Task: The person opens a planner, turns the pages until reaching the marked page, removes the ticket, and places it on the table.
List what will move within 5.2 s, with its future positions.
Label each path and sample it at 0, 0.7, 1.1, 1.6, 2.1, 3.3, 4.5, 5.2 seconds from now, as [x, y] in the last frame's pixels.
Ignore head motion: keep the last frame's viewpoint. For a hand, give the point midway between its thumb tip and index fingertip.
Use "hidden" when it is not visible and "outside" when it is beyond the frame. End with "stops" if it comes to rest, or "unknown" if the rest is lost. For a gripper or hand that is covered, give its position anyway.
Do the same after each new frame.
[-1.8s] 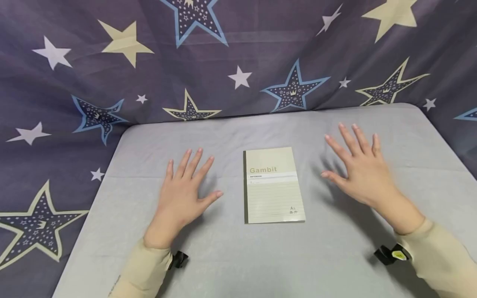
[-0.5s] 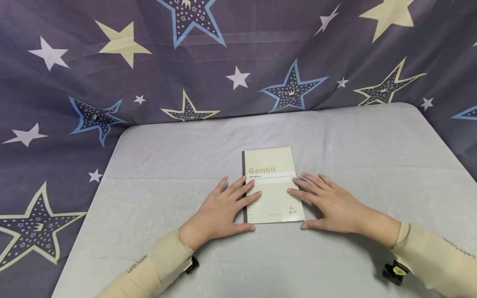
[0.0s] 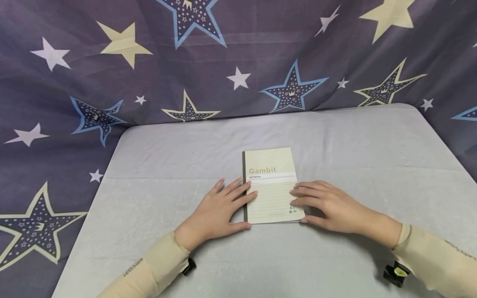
pale green Gambit notebook: [273, 185] [271, 182] [271, 182] [261, 185] [245, 184] stops
left hand: [250, 207] [271, 206] [270, 207] [226, 196] [200, 201] [197, 204] stops
right hand: [291, 211] [283, 204] [282, 201] [289, 196] [294, 202] [283, 209] [287, 196] [235, 177]

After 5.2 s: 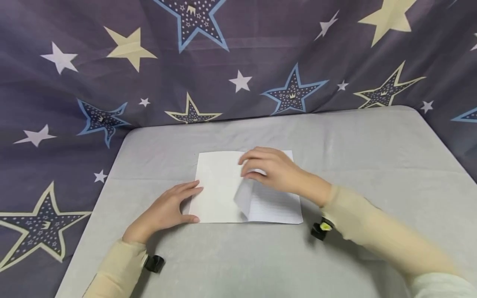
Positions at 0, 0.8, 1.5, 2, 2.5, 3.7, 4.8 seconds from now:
left hand: [196, 203] [186, 201] [200, 197] stops
right hand: [237, 177] [199, 189] [222, 182] [272, 204] [281, 213] [259, 184] [206, 194]

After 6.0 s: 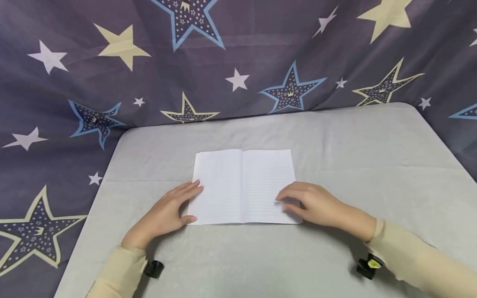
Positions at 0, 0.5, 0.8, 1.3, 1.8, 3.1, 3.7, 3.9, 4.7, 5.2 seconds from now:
right hand: [275, 203] [286, 214] [284, 214] [288, 211] [290, 203] [202, 186] [202, 193] [203, 193] [263, 201] [284, 213]

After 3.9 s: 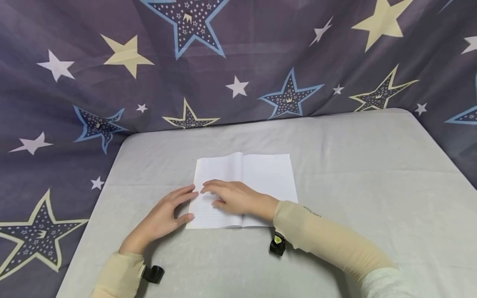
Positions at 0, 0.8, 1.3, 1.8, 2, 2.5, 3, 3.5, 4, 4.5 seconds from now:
right hand: [203, 197] [263, 204] [283, 216] [286, 210] [288, 205] [284, 187] [239, 173] [204, 190] [203, 193] [228, 208]

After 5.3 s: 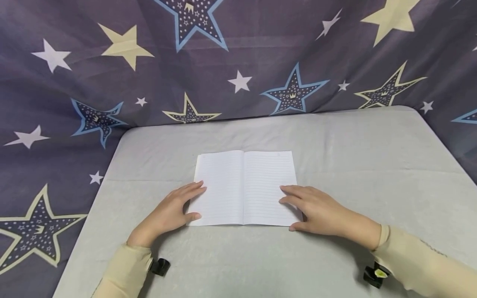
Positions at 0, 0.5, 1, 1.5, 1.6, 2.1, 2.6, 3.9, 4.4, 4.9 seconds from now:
right hand: [280, 215] [287, 210] [288, 186] [256, 168] [242, 167] [206, 177] [212, 185] [251, 206] [277, 213] [278, 213]

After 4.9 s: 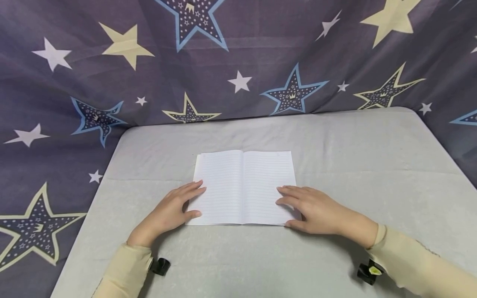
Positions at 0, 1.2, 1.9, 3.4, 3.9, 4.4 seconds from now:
right hand: [277, 213] [253, 168] [195, 189] [229, 198] [268, 211] [277, 212]

